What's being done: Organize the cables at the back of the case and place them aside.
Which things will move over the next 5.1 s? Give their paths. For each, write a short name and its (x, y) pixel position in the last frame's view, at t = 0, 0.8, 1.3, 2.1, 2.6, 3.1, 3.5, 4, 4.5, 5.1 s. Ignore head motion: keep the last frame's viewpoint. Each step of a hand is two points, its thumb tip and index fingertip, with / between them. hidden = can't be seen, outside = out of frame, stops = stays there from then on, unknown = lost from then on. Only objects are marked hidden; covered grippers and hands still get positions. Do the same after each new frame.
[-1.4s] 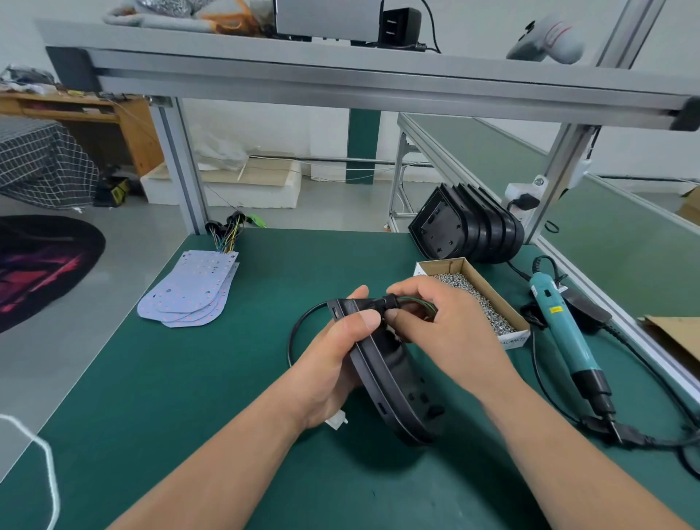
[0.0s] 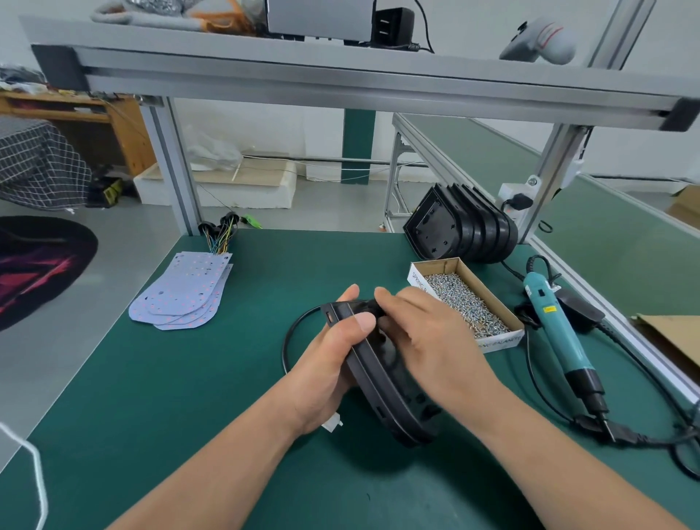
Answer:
black case with fitted circuit board and cable: (380, 374) (373, 353) (410, 309) (355, 324) (370, 313) (641, 235) outside outside outside outside
left hand: (373, 323)/(363, 291) (347, 285)/(372, 298) (319, 312)/(318, 285) (316, 325)/(326, 301) (327, 316)/(344, 303) (335, 311)/(344, 311) (337, 312)/(347, 314) (338, 312)/(351, 316) (344, 315)/(352, 318) (346, 311)/(355, 318)
right hand: (388, 314)/(377, 293) (397, 349)/(384, 279) (435, 308)/(423, 311) (389, 330)/(374, 327) (408, 313)/(393, 306) (636, 267)/(630, 258) outside outside (679, 295)/(663, 292) (459, 230)/(447, 230)

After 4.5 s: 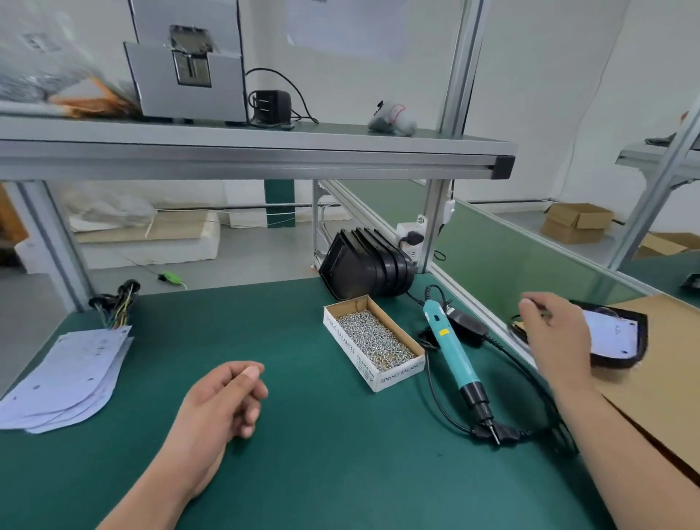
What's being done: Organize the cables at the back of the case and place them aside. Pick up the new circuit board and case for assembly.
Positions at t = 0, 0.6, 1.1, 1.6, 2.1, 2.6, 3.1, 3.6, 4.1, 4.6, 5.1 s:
black plastic case shell: (343, 268) (336, 268) (333, 265) (300, 275) (267, 380) (278, 395) (286, 400) (283, 415) stops
white circuit board with cable: (66, 373) (66, 373) (66, 373) (66, 373) (66, 373) (78, 365) (90, 351) (180, 366) (205, 420) (196, 367) (205, 360)
left hand: (253, 373)/(263, 374) (252, 370)/(263, 375) (251, 369)/(260, 376) (241, 362)/(249, 372) (88, 364)/(99, 355) (62, 396)/(20, 401) (51, 386)/(61, 371) (147, 404)/(170, 364) (159, 432)/(192, 415) (169, 364)/(196, 359) (180, 358)/(204, 357)
right hand: (526, 304)/(518, 303) (360, 271)/(350, 271) (371, 280)/(358, 286) (324, 298)/(317, 297) (291, 430)/(286, 429) (288, 458)/(309, 459) (285, 472)/(304, 457) (297, 370)/(290, 364) (282, 326)/(261, 289) (277, 318)/(270, 324) (239, 342)/(232, 350)

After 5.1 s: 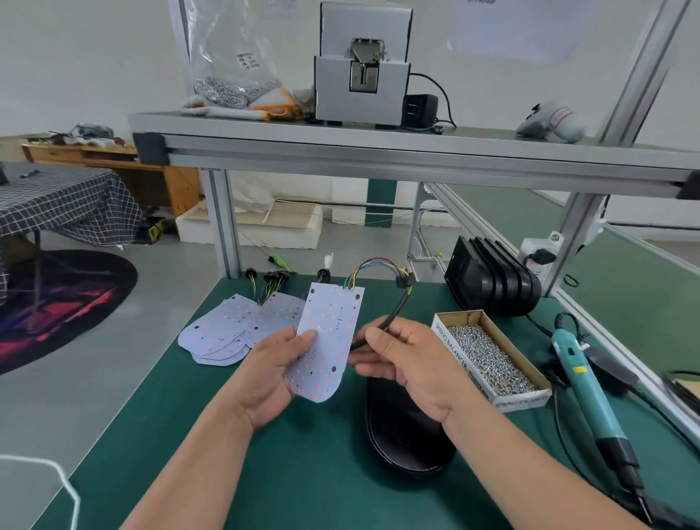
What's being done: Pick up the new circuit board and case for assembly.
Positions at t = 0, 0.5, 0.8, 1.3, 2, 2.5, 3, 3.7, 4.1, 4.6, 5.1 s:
black plastic case shell: (408, 421) (408, 421) (408, 421) (408, 421) (408, 421) (408, 421) (408, 421) (417, 423) (393, 408) stops
white circuit board with cable: (325, 341) (334, 386) (331, 389) (315, 335) (355, 352) (358, 354) (361, 357) (381, 368) (368, 363) stops
left hand: (313, 334)/(327, 338) (326, 377)/(339, 379) (325, 379)/(332, 375) (302, 329)/(311, 323) (337, 344)/(355, 338) (340, 345)/(356, 339) (343, 350)/(362, 344) (362, 357)/(382, 354) (351, 354)/(370, 346) (346, 357)/(365, 351) (347, 360)/(370, 361)
right hand: (366, 332)/(358, 338) (396, 345)/(373, 315) (408, 343)/(390, 341) (426, 313)/(427, 308) (438, 319)/(432, 320) (444, 332)/(457, 295) (427, 368)/(449, 361) (426, 388)/(431, 372) (420, 350)/(439, 354) (398, 361)/(416, 360) (420, 335)/(434, 347)

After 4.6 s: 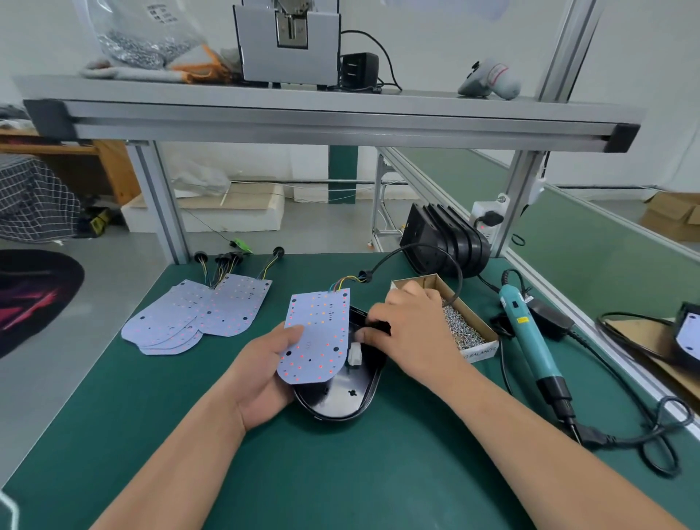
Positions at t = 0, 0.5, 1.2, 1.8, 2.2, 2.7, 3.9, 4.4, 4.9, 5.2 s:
black plastic case shell: (348, 374) (348, 374) (345, 377) (343, 378) (346, 380) (346, 380) (375, 395) (380, 386) (385, 378) (347, 347)
white circuit board with cable: (315, 335) (316, 334) (316, 335) (315, 335) (321, 339) (317, 336) (359, 334) (366, 322) (372, 318) (364, 328)
left hand: (302, 332)/(322, 324) (303, 334)/(327, 333) (302, 334)/(325, 330) (301, 331)/(317, 319) (305, 333)/(319, 323) (305, 328)/(320, 320) (327, 364)/(345, 363) (308, 356)/(326, 355) (305, 343)/(310, 355) (296, 325)/(297, 330)
right hand: (354, 331)/(373, 328) (374, 303)/(388, 313) (356, 323)/(370, 329) (372, 337)/(362, 315) (404, 318)/(390, 317) (396, 313)/(382, 306) (364, 326)/(367, 293) (371, 315)/(375, 272) (372, 309)/(376, 272) (368, 325)/(371, 281)

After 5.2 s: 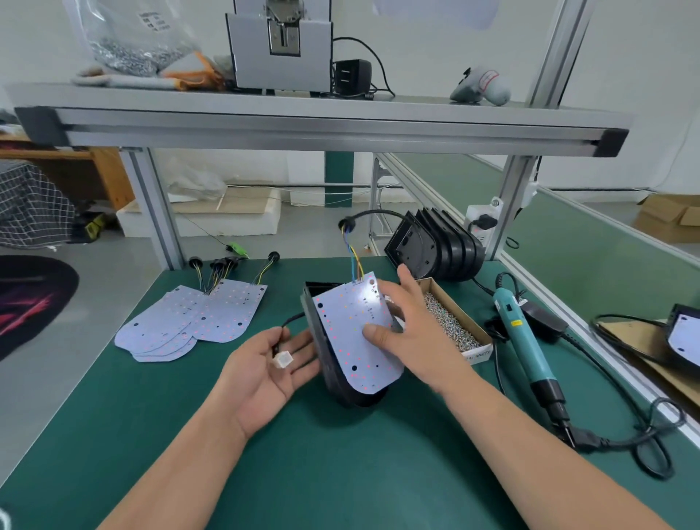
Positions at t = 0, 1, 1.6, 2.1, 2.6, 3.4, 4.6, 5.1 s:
black plastic case shell: (341, 352) (326, 358) (343, 373) (368, 345) (376, 326) (357, 351) (316, 346) (330, 335)
white circuit board with cable: (359, 333) (351, 341) (357, 337) (383, 318) (391, 310) (374, 326) (369, 341) (366, 353)
left hand: (291, 331)/(292, 336) (267, 313)/(253, 336) (285, 302)/(271, 319) (319, 347)/(290, 310) (264, 337)/(271, 322) (313, 341)/(316, 334) (282, 320)/(292, 320) (295, 324)/(288, 331)
right hand: (363, 330)/(365, 286) (358, 332)/(355, 316) (368, 326)/(354, 316) (394, 304)/(378, 298) (398, 298)/(382, 291) (381, 312)/(367, 306) (376, 326)/(365, 322) (352, 303)/(353, 281)

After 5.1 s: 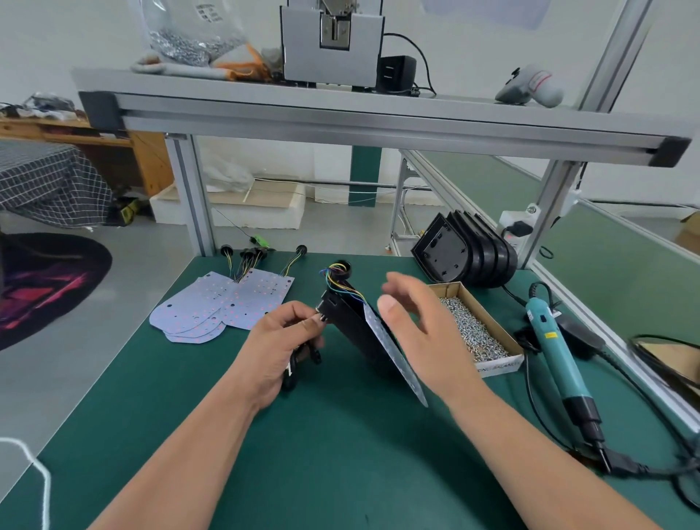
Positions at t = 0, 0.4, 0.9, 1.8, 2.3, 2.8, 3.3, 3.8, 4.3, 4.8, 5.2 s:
black plastic case shell: (359, 330) (355, 332) (363, 319) (344, 321) (344, 324) (343, 331) (347, 334) (349, 332) (344, 328) (342, 329) (365, 316)
white circuit board with cable: (394, 352) (401, 368) (412, 366) (405, 390) (397, 384) (401, 385) (404, 378) (405, 380) (394, 378) (410, 373) (421, 373)
left hand: (325, 317)/(317, 323) (334, 327)/(324, 328) (330, 324)/(327, 319) (314, 317)/(322, 303) (316, 310)/(325, 297) (317, 314)/(322, 301) (322, 316)/(323, 304) (325, 311)/(324, 301) (320, 311)/(325, 299) (317, 313)/(328, 300) (312, 310)/(323, 302)
right hand: (385, 300)/(385, 279) (361, 307)/(352, 257) (387, 278)/(375, 274) (334, 305)/(331, 282) (340, 303)/(333, 291) (327, 311)/(321, 299) (323, 312)/(329, 313) (322, 308)/(332, 312) (331, 305)/(334, 307) (342, 309)/(335, 292) (329, 323)/(343, 253)

